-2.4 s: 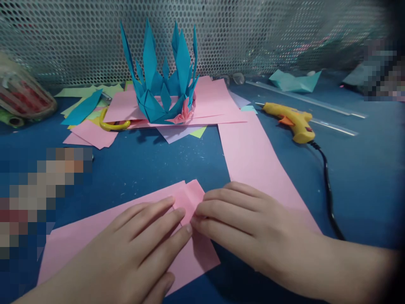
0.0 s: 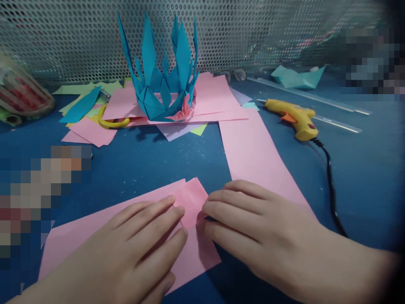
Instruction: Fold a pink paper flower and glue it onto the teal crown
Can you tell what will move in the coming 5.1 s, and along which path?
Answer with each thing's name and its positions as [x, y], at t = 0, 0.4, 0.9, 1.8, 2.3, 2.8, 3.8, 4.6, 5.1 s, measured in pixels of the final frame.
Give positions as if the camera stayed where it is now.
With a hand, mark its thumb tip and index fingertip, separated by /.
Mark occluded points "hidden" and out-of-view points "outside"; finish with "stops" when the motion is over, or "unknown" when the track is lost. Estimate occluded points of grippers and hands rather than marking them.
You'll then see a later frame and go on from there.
small folded pink paper: [191, 204] [192, 203] [193, 194] [191, 206] [189, 215] [187, 200] [186, 191] [185, 190] [183, 206]
left hand: [166, 252]/[188, 235] [163, 259]/[186, 241] [158, 253]/[188, 231] [158, 247]/[192, 230] [165, 255]/[185, 242] [152, 249]/[184, 228] [155, 245]/[183, 219] [155, 240]/[180, 221] [154, 224]/[165, 231]
right hand: [219, 228]/[208, 241] [232, 191]/[221, 213] [208, 208]/[189, 167] [205, 213]/[201, 224] [208, 226]/[200, 228] [200, 203]/[192, 205] [203, 205]/[182, 210] [197, 205]/[183, 213] [198, 222]/[184, 224]

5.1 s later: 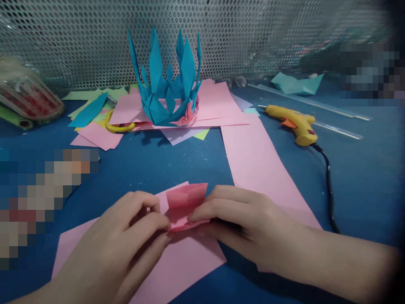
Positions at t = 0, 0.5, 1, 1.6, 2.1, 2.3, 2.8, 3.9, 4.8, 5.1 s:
small folded pink paper: [187, 209] [183, 205] [184, 203] [186, 202] [187, 198] [186, 198] [188, 202] [184, 195] stops
left hand: [160, 225]/[170, 233] [159, 220]/[162, 230] [158, 229]/[156, 245] [163, 237]/[180, 229] [163, 237]/[179, 221] [163, 238]/[179, 220] [155, 243]/[179, 223] [156, 250]/[179, 226] [162, 253]/[176, 233] [158, 250]/[189, 223]
right hand: [202, 224]/[189, 226] [202, 219]/[172, 219] [206, 218]/[167, 219] [207, 218]/[175, 221] [202, 217]/[176, 214] [203, 218]/[178, 215] [204, 217]/[196, 224] [205, 204]/[192, 212] [223, 230]/[199, 220] [226, 209]/[206, 213]

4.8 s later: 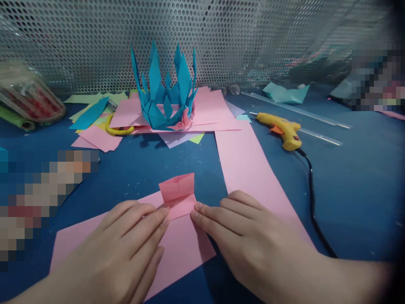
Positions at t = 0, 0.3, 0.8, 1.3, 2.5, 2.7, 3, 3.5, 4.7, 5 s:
small folded pink paper: [178, 197] [178, 196] [190, 199] [194, 205] [194, 211] [194, 210] [193, 212] [193, 211] [192, 225] [188, 215]
left hand: [157, 247]/[171, 229] [154, 245]/[182, 220] [161, 245]/[183, 213] [155, 258]/[183, 227] [151, 258]/[192, 232] [151, 259]/[192, 231] [150, 260]/[184, 237] [148, 264]/[189, 228] [158, 252]/[180, 223] [161, 254]/[177, 240]
right hand: [212, 225]/[191, 217] [216, 207]/[198, 211] [204, 196]/[180, 186] [189, 228]/[178, 202] [190, 229]/[179, 198] [190, 229]/[179, 199] [190, 231]/[177, 200] [190, 230]/[179, 200] [202, 239]/[191, 240] [191, 230]/[192, 235]

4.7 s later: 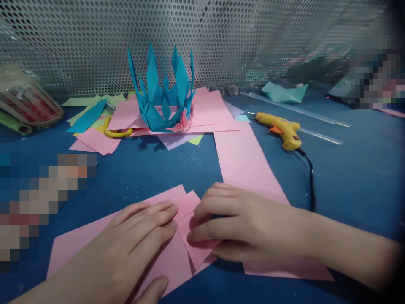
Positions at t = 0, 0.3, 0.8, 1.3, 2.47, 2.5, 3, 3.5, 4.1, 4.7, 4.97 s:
small folded pink paper: [193, 229] [189, 219] [190, 216] [190, 217] stops
left hand: [158, 258]/[180, 228] [161, 260]/[178, 245] [164, 266]/[193, 235] [159, 263]/[186, 239] [161, 264]/[180, 252] [161, 264]/[180, 252] [160, 270]/[182, 251] [161, 267]/[184, 247] [164, 267]/[187, 241] [165, 267]/[183, 243] [162, 270]/[184, 249]
right hand: [203, 244]/[192, 245] [191, 234]/[193, 240] [190, 227]/[184, 224] [185, 230]/[176, 218] [186, 238]/[191, 240] [185, 238]/[191, 240] [184, 229]/[191, 237] [184, 233]/[178, 227] [186, 232]/[175, 225] [186, 234]/[180, 214] [187, 225]/[181, 210]

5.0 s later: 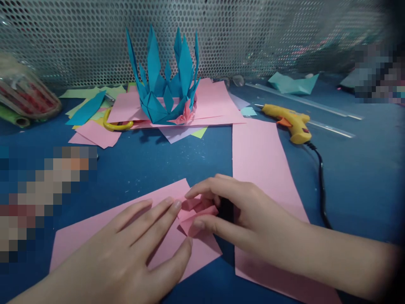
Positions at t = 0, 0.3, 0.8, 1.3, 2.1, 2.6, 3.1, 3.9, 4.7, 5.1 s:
small folded pink paper: [195, 214] [194, 212] [195, 211] [195, 205] [196, 206] [196, 205] [199, 214] [187, 200] [190, 201] [191, 203]
left hand: [166, 264]/[187, 243] [165, 257]/[187, 236] [174, 264]/[192, 238] [171, 256]/[198, 234] [174, 262]/[199, 232] [165, 258]/[201, 233] [159, 257]/[199, 238] [173, 267]/[186, 222] [177, 266]/[195, 229] [170, 261]/[194, 229]
right hand: [191, 220]/[184, 204] [195, 219]/[188, 202] [198, 219]/[186, 195] [208, 210]/[198, 201] [215, 201]/[214, 205] [203, 210]/[205, 194] [201, 192]/[204, 197] [203, 224]/[193, 206] [204, 193]/[203, 196] [211, 201]/[207, 209]

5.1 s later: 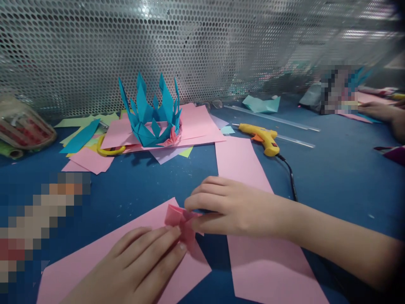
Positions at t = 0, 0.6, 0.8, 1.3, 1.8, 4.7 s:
small folded pink paper: [181, 222] [180, 228] [180, 232] [178, 232] [181, 233] [171, 236]
left hand: [163, 286]/[185, 249] [158, 288]/[180, 255] [160, 293]/[181, 254] [154, 287]/[187, 264] [145, 281]/[188, 268] [143, 244]/[162, 226]
right hand: [197, 219]/[195, 226] [200, 220]/[177, 221] [200, 229]/[181, 231] [201, 232]/[184, 224] [198, 221]/[182, 216] [181, 246]/[184, 243]

